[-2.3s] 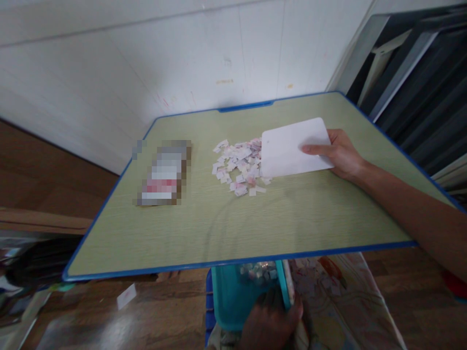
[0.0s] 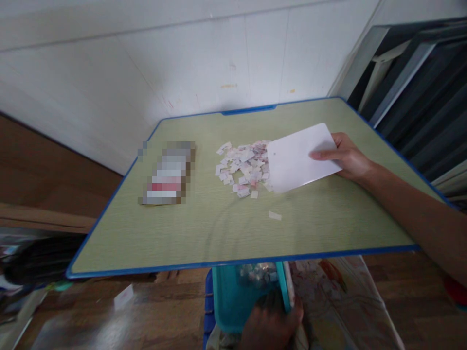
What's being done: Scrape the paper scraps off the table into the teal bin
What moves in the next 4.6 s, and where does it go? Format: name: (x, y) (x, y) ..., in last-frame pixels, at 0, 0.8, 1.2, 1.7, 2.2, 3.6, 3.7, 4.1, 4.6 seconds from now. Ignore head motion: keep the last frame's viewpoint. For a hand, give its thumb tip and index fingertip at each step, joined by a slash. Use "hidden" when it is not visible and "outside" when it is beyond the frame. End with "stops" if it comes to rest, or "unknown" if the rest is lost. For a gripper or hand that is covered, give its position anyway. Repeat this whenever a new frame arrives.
white plastic card: (302, 158) (300, 158) (301, 169) (304, 178) (312, 202) (314, 200) (313, 200) (313, 203) (317, 210)
long white paper scrap: (275, 216) (275, 216) (275, 216) (296, 227) (324, 262) hidden hidden hidden hidden
narrow white paper scrap: hidden (269, 191) (277, 203) (274, 218) (274, 218) (320, 252) (320, 253) (320, 254) (331, 266)
right hand: (311, 158)/(307, 151) (311, 159)/(307, 154) (310, 164)/(305, 160) (313, 172)/(306, 168) (321, 191)/(315, 189) (324, 188)/(317, 186) (324, 188)/(317, 187) (325, 192)/(318, 192) (330, 199)/(319, 196)

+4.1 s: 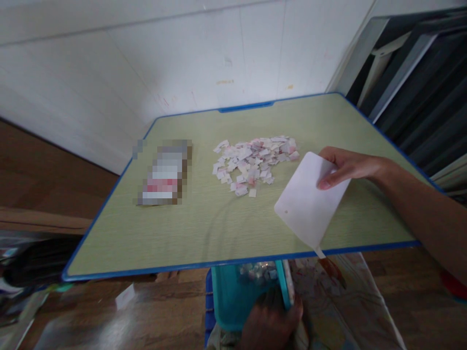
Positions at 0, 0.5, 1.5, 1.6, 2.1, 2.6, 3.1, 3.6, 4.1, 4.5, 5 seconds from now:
white plastic card: (312, 200) (315, 208) (288, 164) (287, 157) (286, 163) (289, 171) (294, 179) (302, 192) (311, 202) (306, 198) (304, 195)
narrow white paper scrap: (320, 252) (330, 263) hidden hidden hidden hidden hidden hidden hidden hidden hidden
square white paper scrap: (252, 193) (252, 193) (252, 193) (252, 193) (256, 202) (266, 216) (281, 232) (295, 245) (310, 252) stops
right hand: (324, 189)/(317, 189) (329, 196)/(318, 194) (301, 163)/(292, 160) (301, 159)/(292, 158) (300, 161)/(291, 159) (301, 167)/(291, 163) (305, 174)/(295, 170) (314, 184)/(304, 182) (323, 189)/(312, 191) (318, 187)/(308, 187) (316, 186)/(305, 185)

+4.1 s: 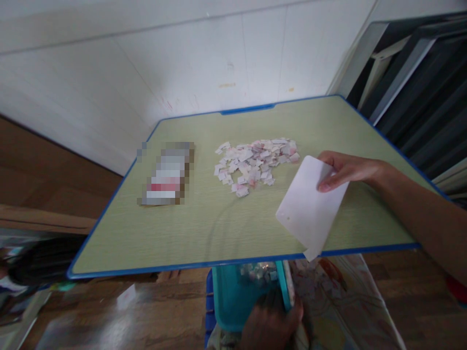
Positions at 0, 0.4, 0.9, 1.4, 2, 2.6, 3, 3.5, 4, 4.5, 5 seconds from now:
white plastic card: (312, 203) (306, 199) (304, 197) (307, 200) (303, 196) (303, 197) (303, 198) (302, 201) (302, 201) (300, 188) (290, 166)
right hand: (323, 191)/(312, 192) (318, 188)/(308, 189) (316, 188)/(306, 186) (318, 190)/(307, 190) (315, 186)/(304, 187) (314, 187)/(304, 187) (314, 189)/(306, 188) (314, 190)/(305, 190) (314, 191)/(306, 191) (311, 180)/(301, 177) (304, 164)/(293, 159)

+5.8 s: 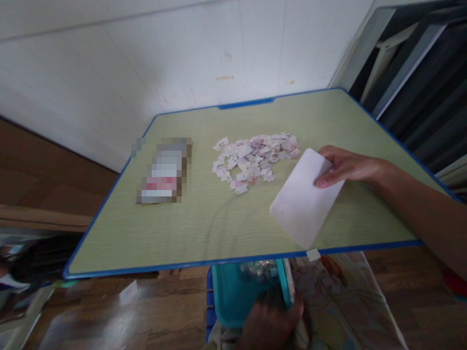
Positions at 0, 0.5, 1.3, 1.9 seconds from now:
white plastic card: (307, 197) (309, 187) (276, 197) (271, 197)
right hand: (320, 187)/(309, 186) (319, 176)/(306, 174) (297, 194)/(284, 189) (292, 197)/(278, 192)

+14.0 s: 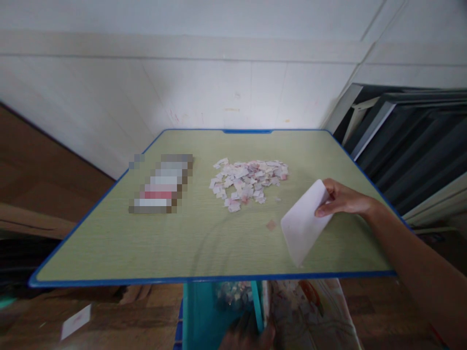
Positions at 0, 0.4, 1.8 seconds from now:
white plastic card: (306, 222) (309, 217) (310, 207)
right hand: (320, 216)/(309, 209) (322, 213)/(313, 205) (318, 204)/(311, 194)

